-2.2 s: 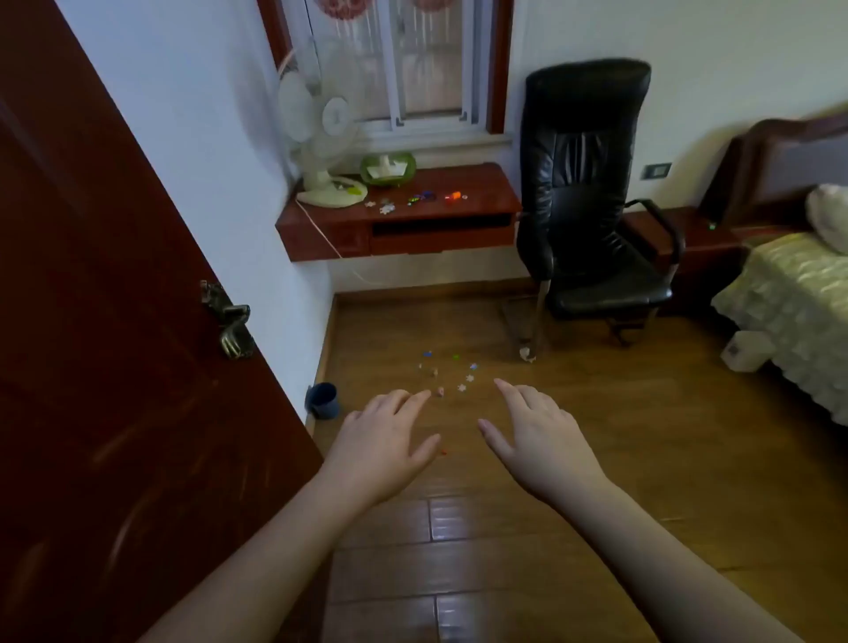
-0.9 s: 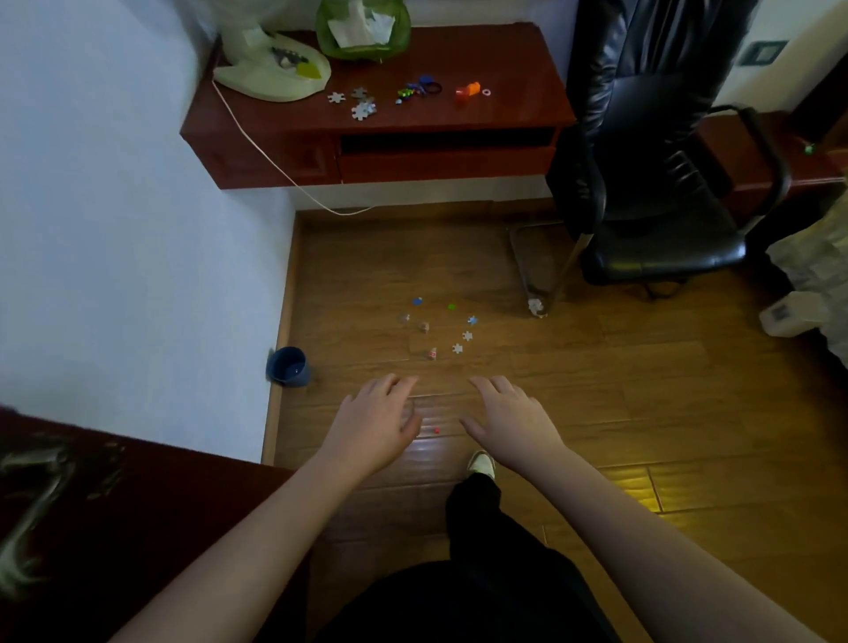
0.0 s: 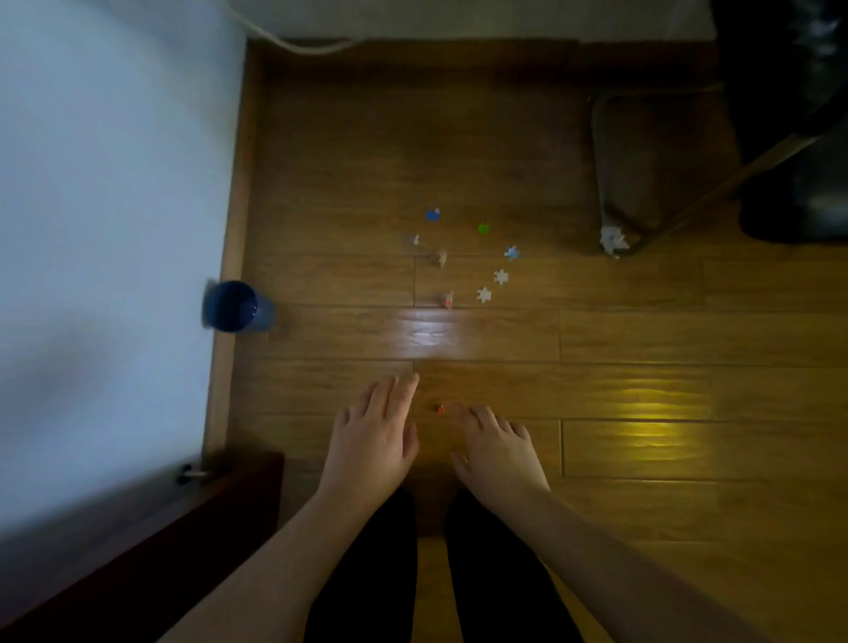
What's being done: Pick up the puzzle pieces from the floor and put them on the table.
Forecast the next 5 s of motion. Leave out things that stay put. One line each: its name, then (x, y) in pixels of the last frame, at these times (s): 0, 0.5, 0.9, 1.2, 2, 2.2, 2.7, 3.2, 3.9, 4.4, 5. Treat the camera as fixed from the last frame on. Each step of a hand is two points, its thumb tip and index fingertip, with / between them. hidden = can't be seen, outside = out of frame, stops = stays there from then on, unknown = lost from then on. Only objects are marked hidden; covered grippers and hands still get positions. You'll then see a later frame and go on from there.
small red toy piece: (440, 408) (440, 408) (441, 399) (443, 391) hidden hidden hidden hidden hidden hidden hidden
pyramid tea bag with red tag: (447, 300) (447, 300) (447, 300) (447, 300) (447, 300) (448, 299) (444, 287) (440, 275) hidden hidden hidden
beige pyramid tea bag: (441, 259) (441, 259) (441, 259) (441, 259) (441, 259) (441, 259) (441, 259) (441, 259) (440, 282) hidden hidden
left hand: (413, 429)/(410, 375) (403, 399)/(406, 370) (405, 369)/(408, 346) (412, 363)/(416, 342) (424, 280)/(428, 271) (449, 301)/(448, 285) (449, 306)/(450, 290) (444, 275)/(439, 265) (436, 282)/(442, 267) (434, 263)/(434, 261) (419, 247)/(405, 225)
right hand: (453, 446)/(452, 401) (438, 423)/(432, 392) (445, 414)/(437, 398) (437, 387)/(436, 388) (472, 281)/(467, 277) (478, 286)/(481, 284) (474, 302)/(481, 288) (479, 300)/(491, 288) (483, 302)/(489, 292) (503, 265)/(499, 280) (490, 279)/(505, 270)

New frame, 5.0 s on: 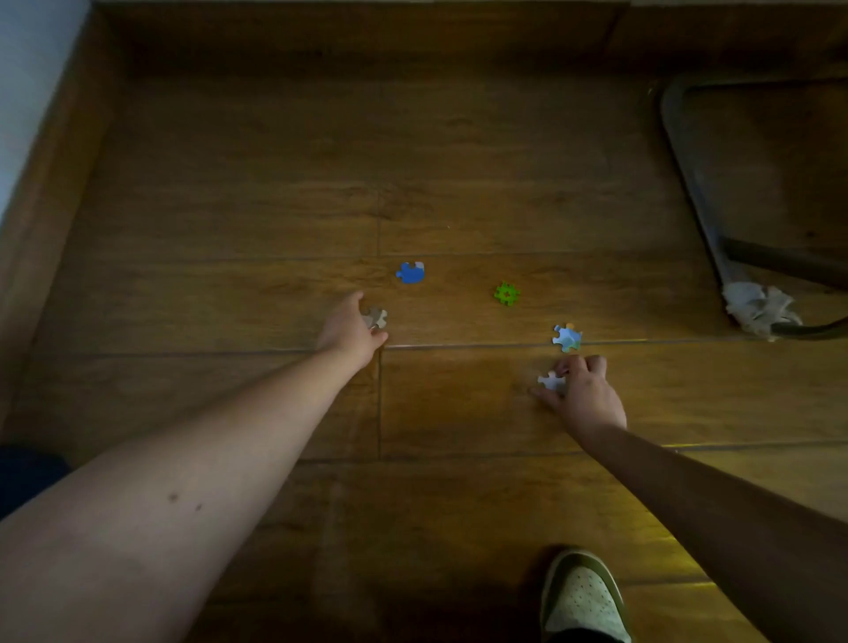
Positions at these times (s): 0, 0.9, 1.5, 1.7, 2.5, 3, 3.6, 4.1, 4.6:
white puzzle piece: (551, 382) (564, 335) (524, 303) (507, 297) (502, 302) hidden hidden hidden hidden
blue puzzle piece: (411, 273) (408, 271) hidden hidden (394, 339) hidden hidden hidden hidden
grey puzzle piece: (375, 320) (417, 277) (414, 276) (425, 295) (386, 328) hidden hidden hidden hidden
pyramid tea bag with red tag: hidden hidden hidden (408, 295) (358, 336) hidden hidden hidden hidden
left hand: (387, 332)/(360, 291) (416, 285)/(404, 253) (417, 280)/(403, 268) (427, 301)/(414, 284) (386, 342)/(375, 336) unknown
right hand: (533, 390)/(558, 370) (556, 344)/(578, 330) (513, 305)/(529, 281) (500, 300)/(517, 276) (484, 297)/(497, 295) unknown

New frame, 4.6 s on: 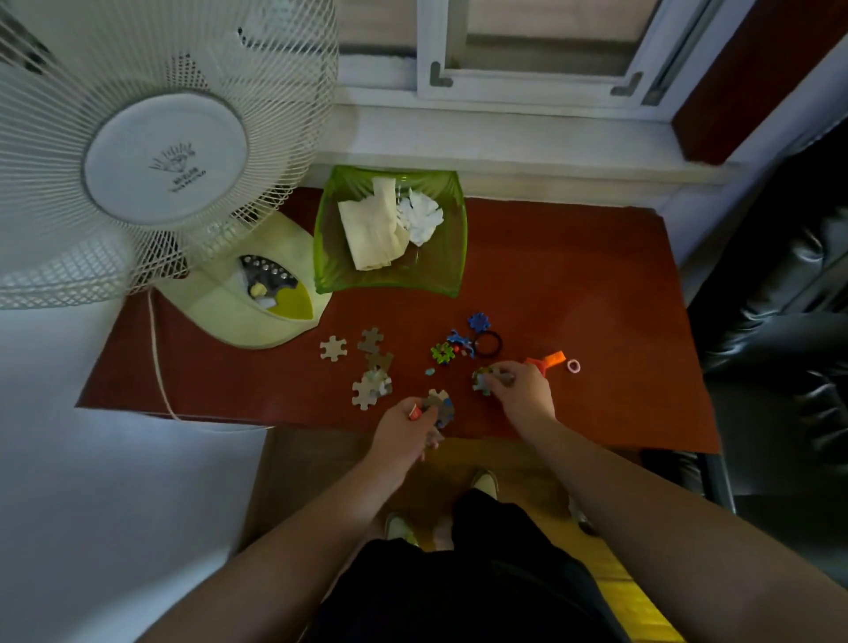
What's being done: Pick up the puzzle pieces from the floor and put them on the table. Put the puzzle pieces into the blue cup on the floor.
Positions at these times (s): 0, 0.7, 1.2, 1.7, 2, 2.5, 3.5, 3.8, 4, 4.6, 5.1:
blue puzzle piece: (447, 410) (467, 383) (466, 385) hidden hidden hidden hidden hidden hidden hidden hidden
grey puzzle piece: (436, 400) (461, 378) (458, 379) hidden hidden hidden hidden hidden hidden hidden hidden
pyramid tea bag with red tag: (416, 412) (438, 391) (438, 394) (447, 393) (455, 396) (461, 395) (474, 394) stops
beige pyramid tea bag: (433, 439) hidden hidden hidden hidden hidden (473, 358) stops
left hand: (434, 410)/(440, 409) (458, 379)/(462, 384) (455, 384)/(461, 388) (466, 374)/(464, 370) (463, 365)/(474, 368) (486, 329)/(481, 329) (437, 317)/(463, 333) (455, 337)/(453, 349) (462, 347)/(475, 345) (414, 345)/(437, 354) (368, 376)/(359, 380)
right hand: (486, 376)/(490, 371) (486, 371)/(490, 357) (487, 373)/(496, 364) (478, 354)/(481, 354) (473, 361)/(480, 351) (501, 333)/(504, 333) (508, 332)/(502, 330) (487, 335)/(473, 325) (475, 331)/(458, 320) (493, 326)/(473, 320) (407, 343)/(398, 352)

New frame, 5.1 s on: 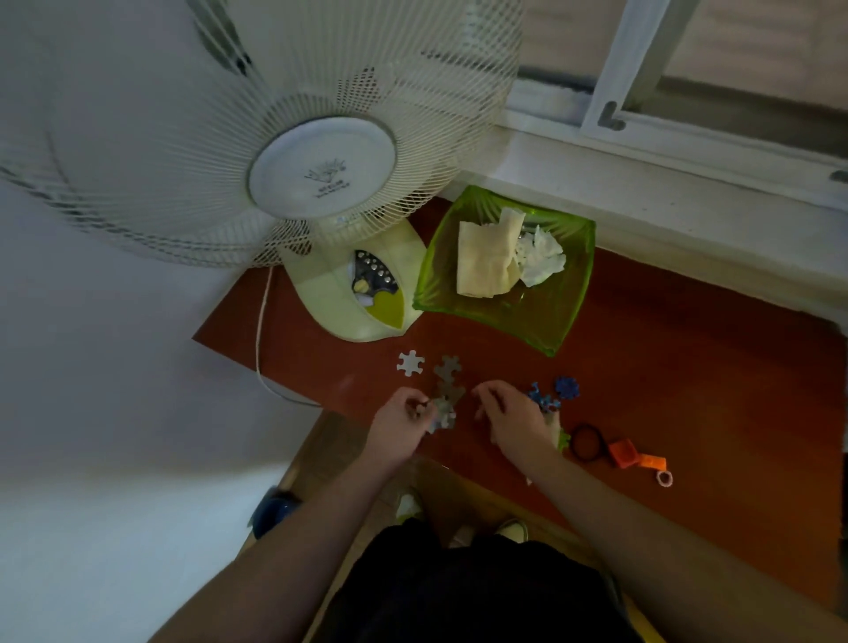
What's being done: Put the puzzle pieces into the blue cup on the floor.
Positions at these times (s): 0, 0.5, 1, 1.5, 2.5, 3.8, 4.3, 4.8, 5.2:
grey puzzle piece: (448, 367) (446, 365) (441, 390) (449, 388) (441, 404) hidden hidden hidden hidden
brown puzzle piece: (450, 391) (450, 391) (450, 391) (450, 391) (441, 411) hidden hidden hidden hidden
bunch of white and blue puzzle pieces: (439, 415) (435, 407) (425, 388) (415, 370) (402, 369) (440, 419) (424, 404) (439, 410) (462, 416)
left hand: (434, 405)/(425, 404) (447, 419)/(430, 390) (409, 365)/(408, 355) (428, 378)/(410, 353) (417, 372)/(403, 360) (463, 382)/(477, 409) (438, 382)/(441, 387) (464, 395)/(459, 394) (483, 408)/(491, 405)
right hand: (484, 387)/(472, 392) (445, 372)/(453, 346) (452, 375)/(458, 355) (441, 396)/(456, 376) (435, 423)/(445, 386) (455, 412)/(463, 396) (522, 397)/(510, 393) (578, 434)/(573, 435) (586, 399)/(589, 369)

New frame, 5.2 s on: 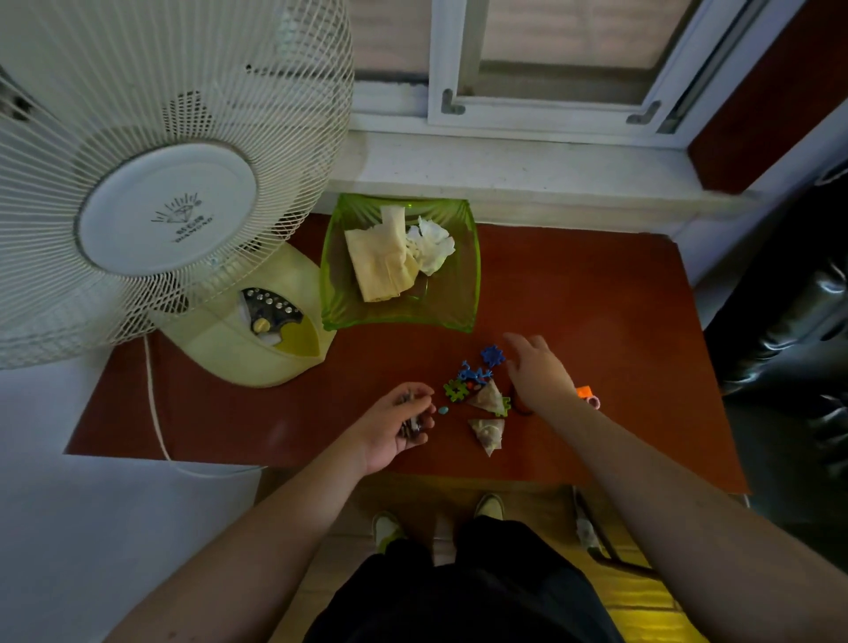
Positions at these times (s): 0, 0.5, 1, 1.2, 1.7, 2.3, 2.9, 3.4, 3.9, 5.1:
bunch of white and blue puzzle pieces: (409, 418) (406, 404) (462, 392) (468, 390) (457, 398) (407, 427) (279, 549) outside outside outside
blue gear-shaped toy: (492, 355) (506, 348) (617, 354) (607, 358) (578, 368) (541, 381) (375, 469) (178, 634) outside (212, 622)
red toy block: (556, 394) (556, 394) (556, 394) (556, 394) (551, 391) (533, 359) (358, 455) (170, 606) (147, 636) (211, 604)
left hand: (427, 402)/(433, 396) (423, 382)/(424, 376) (478, 368)/(481, 363) (485, 365)/(488, 361) (469, 375)/(474, 371) (395, 399)/(421, 398) (253, 556)/(272, 518) outside outside unknown
right hand: (512, 359)/(506, 333) (498, 360)/(506, 344) (604, 332)/(604, 346) (590, 360)/(581, 365) (546, 399)/(562, 373) (528, 342)/(519, 377) (347, 440)/(339, 477) (154, 593)/(137, 636) (131, 628)/outside (198, 599)/(197, 621)

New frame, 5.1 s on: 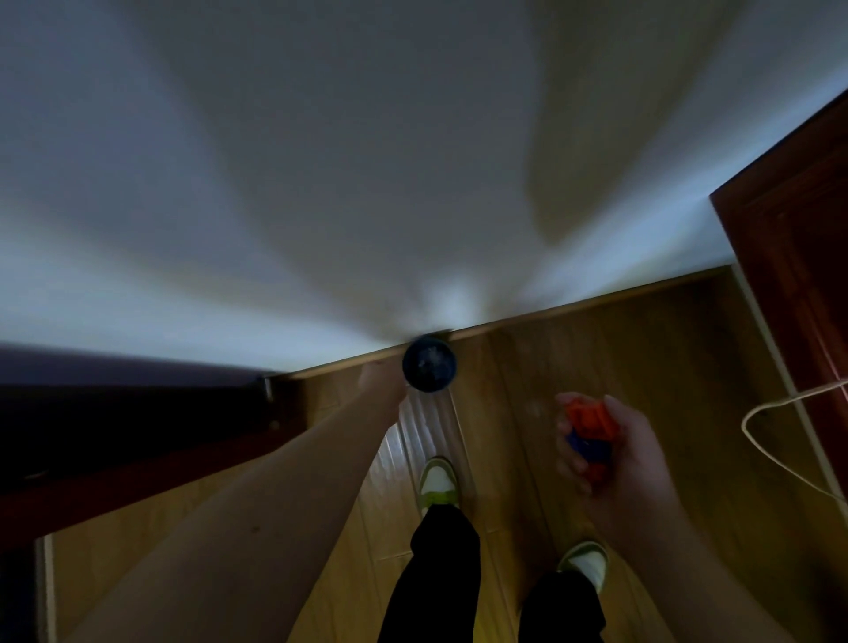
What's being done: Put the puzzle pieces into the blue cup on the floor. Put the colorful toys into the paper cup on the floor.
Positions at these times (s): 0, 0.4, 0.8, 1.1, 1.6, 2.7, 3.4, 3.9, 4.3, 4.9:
blue gear-shaped toy: (590, 447) (664, 501) outside hidden hidden hidden hidden hidden hidden hidden
red toy block: (591, 419) (684, 472) outside hidden hidden hidden hidden hidden hidden hidden
right hand: (599, 400)/(554, 404) (686, 432)/(628, 447) outside unknown

